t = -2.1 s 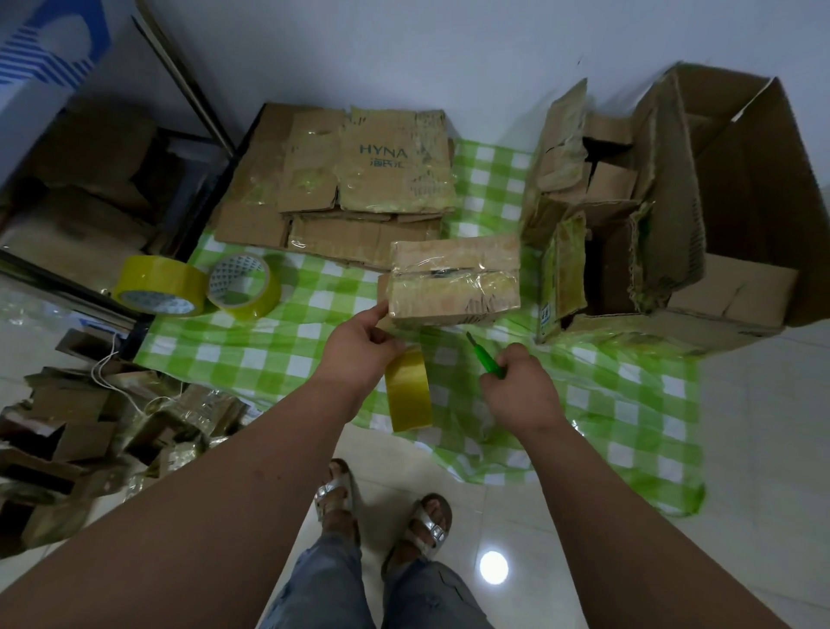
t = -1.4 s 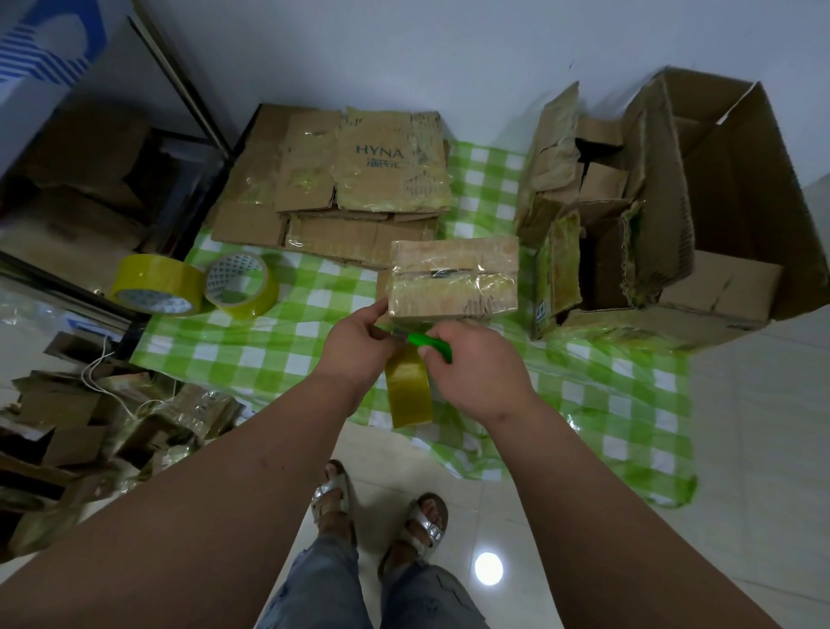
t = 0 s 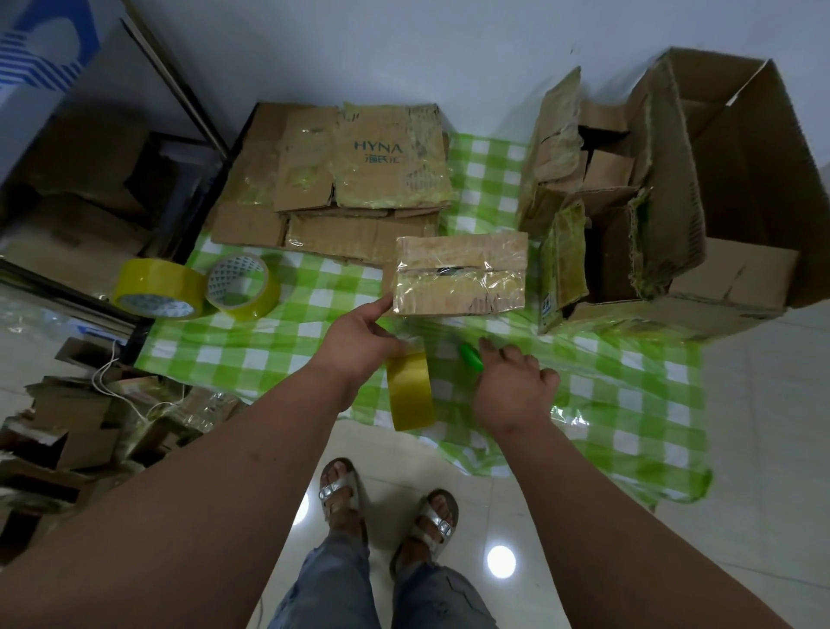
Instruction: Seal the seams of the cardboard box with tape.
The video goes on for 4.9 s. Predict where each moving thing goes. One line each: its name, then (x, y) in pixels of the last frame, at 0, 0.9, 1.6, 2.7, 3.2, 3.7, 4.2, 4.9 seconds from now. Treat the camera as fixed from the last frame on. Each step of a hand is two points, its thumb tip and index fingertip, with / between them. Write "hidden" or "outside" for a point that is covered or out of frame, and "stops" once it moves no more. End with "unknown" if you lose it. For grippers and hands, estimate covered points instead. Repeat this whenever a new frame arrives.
small taped cardboard box: (459, 276) (462, 269) (466, 266) (381, 276) (418, 288) (417, 310) stops
yellow tape roll: (410, 388) (405, 381) (485, 360) (437, 370) (453, 391) (500, 379) (500, 364) (498, 333)
green utility knife: (473, 359) (497, 369) stops
left hand: (409, 348)/(395, 294) (416, 300)/(387, 277) (405, 301)/(412, 236) (326, 314)/(327, 251) (410, 316)/(435, 261) (510, 281)/(494, 285) (498, 288)/(495, 284) (480, 243)/(478, 254)
right hand: (485, 379)/(482, 336) (417, 330)/(414, 340) (514, 310)/(511, 319) (450, 305)/(450, 318) (470, 326)/(467, 340) (513, 304)/(515, 315) (505, 295)/(517, 290) (491, 338)/(487, 340)

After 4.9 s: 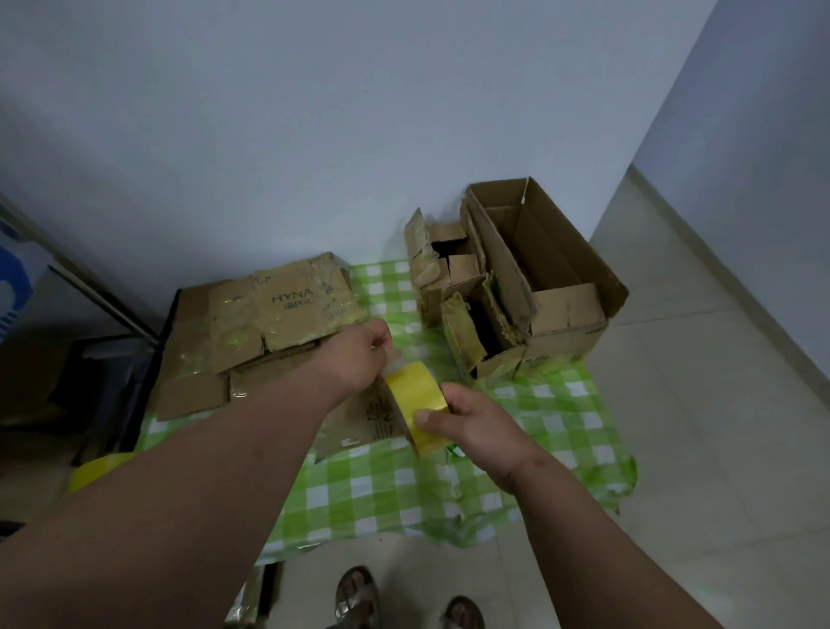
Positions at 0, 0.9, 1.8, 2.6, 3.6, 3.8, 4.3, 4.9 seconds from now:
small taped cardboard box: (355, 415) (355, 415) (355, 415) (355, 415) (339, 428) (338, 425) (333, 426) (340, 418)
yellow tape roll: (418, 407) (438, 455) (419, 473) (402, 460) (397, 449) (396, 447) (404, 466) (397, 448)
left hand: (387, 346)/(387, 355) (367, 317)/(370, 321) (375, 342)/(372, 347) (371, 370)/(364, 370) (386, 439)/(361, 374) (383, 439)/(378, 369) (385, 438)/(393, 374) (387, 424)/(389, 370)
right hand: (412, 413)/(413, 415) (437, 429)/(454, 456) (412, 441)/(433, 451) (399, 447)/(387, 442) (390, 442)/(385, 416) (391, 438)/(382, 419) (384, 432)/(384, 397) (395, 432)/(382, 418)

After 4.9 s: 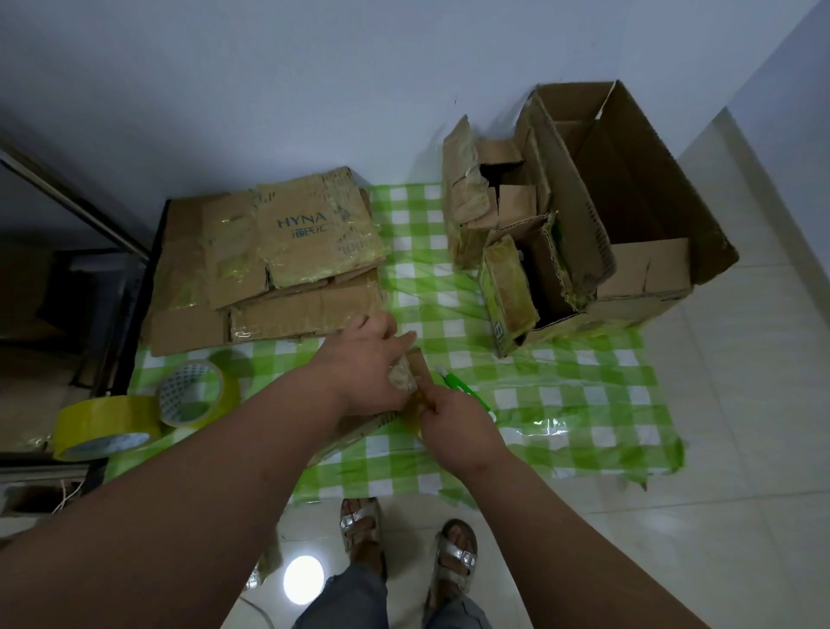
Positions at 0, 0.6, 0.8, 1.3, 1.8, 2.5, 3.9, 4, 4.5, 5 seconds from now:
small taped cardboard box: (363, 396) (357, 392) (351, 385) (339, 377) (339, 378) (340, 391) (334, 377) stops
yellow tape roll: (423, 418) (416, 412) (411, 409) (413, 431) (406, 440) (409, 452) (399, 445) (395, 443) (400, 449) (402, 449)
green utility knife: (468, 396) (468, 396) (468, 396) (468, 396) (468, 396) (468, 396) (440, 391) (430, 394) (411, 398) (401, 397)
left hand: (412, 390)/(417, 324) (395, 396)/(406, 318) (389, 391)/(403, 316) (387, 389)/(380, 330) (391, 376)/(377, 326) (379, 378)/(353, 387) (380, 399)/(359, 359) (377, 399)/(359, 357) (384, 402)/(353, 340) (390, 401)/(352, 340)
right hand: (422, 401)/(405, 381) (423, 403)/(410, 369) (416, 403)/(402, 367) (419, 428)/(410, 419) (403, 444)/(403, 440) (410, 448)/(408, 456) (442, 397)/(434, 382) (428, 400)/(419, 384) (418, 395)/(410, 384) (411, 389)/(397, 381)

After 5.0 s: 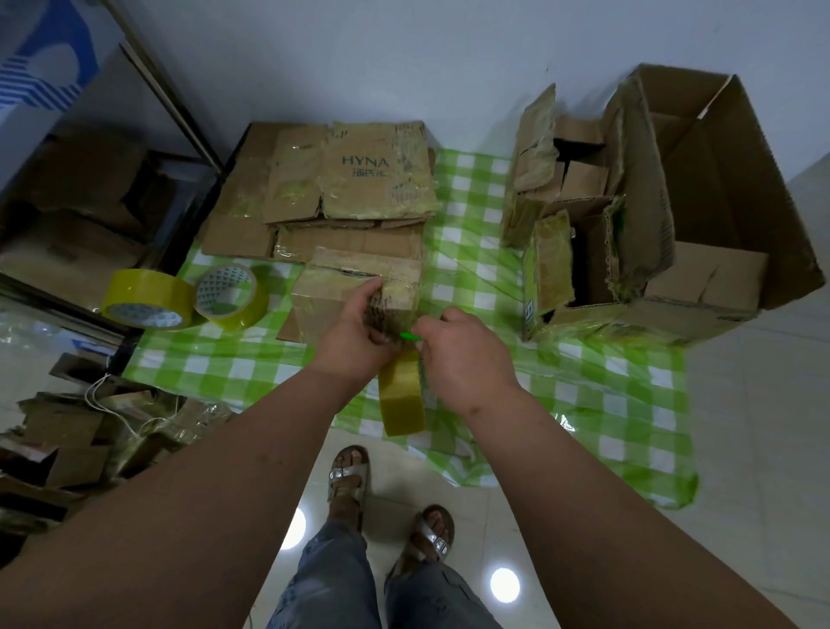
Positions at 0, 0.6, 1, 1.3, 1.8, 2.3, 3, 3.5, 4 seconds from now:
yellow tape roll: (401, 393) (395, 399) (391, 403) (389, 403) (388, 402) (385, 406) (367, 408) (335, 432) (288, 442)
green utility knife: (412, 337) (461, 362) hidden hidden hidden hidden (470, 384) stops
left hand: (402, 344)/(381, 276) (399, 352)/(381, 277) (394, 351)/(380, 279) (388, 355)/(378, 279) (385, 355)/(377, 279) (383, 360)/(375, 285) (364, 354)/(349, 333) (318, 372)/(322, 370) (269, 386)/(283, 381)
right hand: (425, 335)/(414, 326) (469, 368)/(466, 343) (390, 314)/(410, 270) (392, 314)/(405, 272) (415, 318)/(408, 319) (418, 335)/(417, 328) (378, 370)/(372, 364) (352, 367)/(344, 373) (269, 398)/(277, 381)

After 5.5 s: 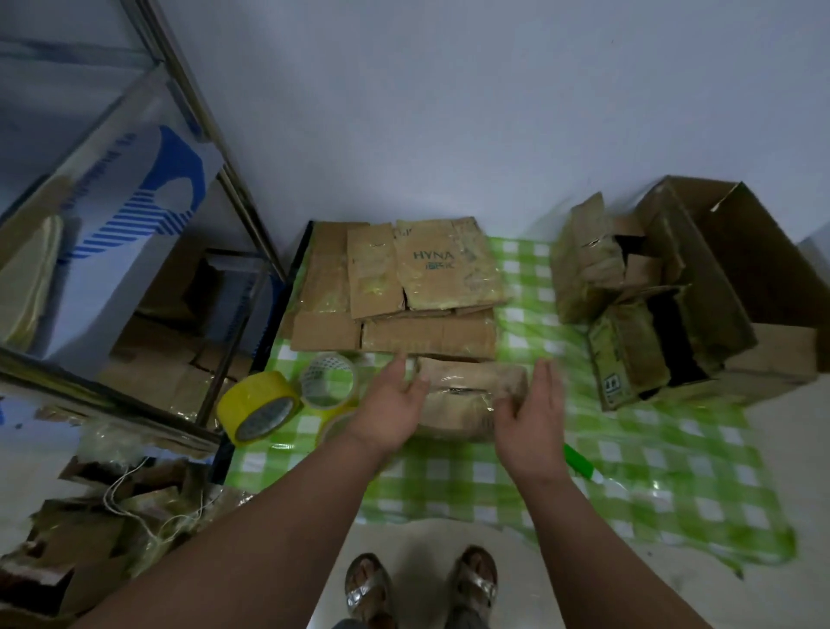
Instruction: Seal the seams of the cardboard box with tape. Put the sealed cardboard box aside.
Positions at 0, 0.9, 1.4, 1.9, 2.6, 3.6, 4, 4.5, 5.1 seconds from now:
small taped cardboard box: (467, 398) (467, 387) (494, 353) (506, 341) (543, 230) stops
HYNA printed cardboard box: (425, 267) (425, 267) (425, 267) (425, 267) (425, 267) (425, 267) (425, 262) (417, 224) (412, 215)
left hand: (426, 369)/(405, 349) (431, 333)/(412, 354) (451, 335)/(450, 321) (470, 351)/(469, 326) (550, 228)/(541, 231) (443, 251)/(428, 223) (402, 310)/(400, 264) (363, 200)/(366, 192) (356, 167)/(354, 169)
right hand: (499, 395)/(535, 363) (526, 350)/(511, 357) (551, 312)/(514, 335) (544, 359)/(555, 332) (524, 295)/(581, 260) (501, 305)/(511, 295) (478, 279)/(495, 268) (450, 250)/(482, 231) (478, 242)/(474, 241)

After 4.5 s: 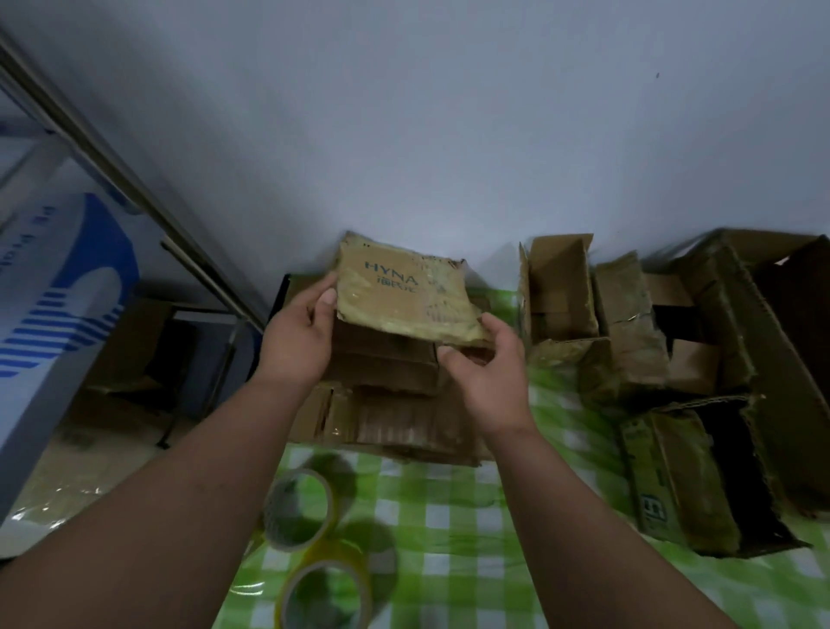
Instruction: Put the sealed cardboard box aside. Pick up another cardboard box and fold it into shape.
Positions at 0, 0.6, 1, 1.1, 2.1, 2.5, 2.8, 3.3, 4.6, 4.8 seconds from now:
HYNA printed cardboard box: (402, 305) (389, 313) (462, 443) (477, 484) (476, 581) (476, 551) (476, 534) (472, 521) (456, 535) (456, 531)
left hand: (327, 290)/(333, 273) (302, 276)/(303, 273) (364, 449)/(350, 408) (389, 476)/(369, 440) outside/(431, 510) (418, 559)/(434, 489) (410, 515)/(421, 473) (416, 524)/(408, 410) (407, 536)/(406, 464) (407, 546)/(406, 456)
right hand: (441, 348)/(484, 313) (476, 351)/(472, 342) (582, 449)/(567, 430) (598, 476)/(582, 458) (514, 615)/(546, 537) (522, 580)/(546, 516) (525, 560)/(551, 526) (526, 539)/(605, 460) (504, 536)/(529, 509) (507, 533)/(529, 499)

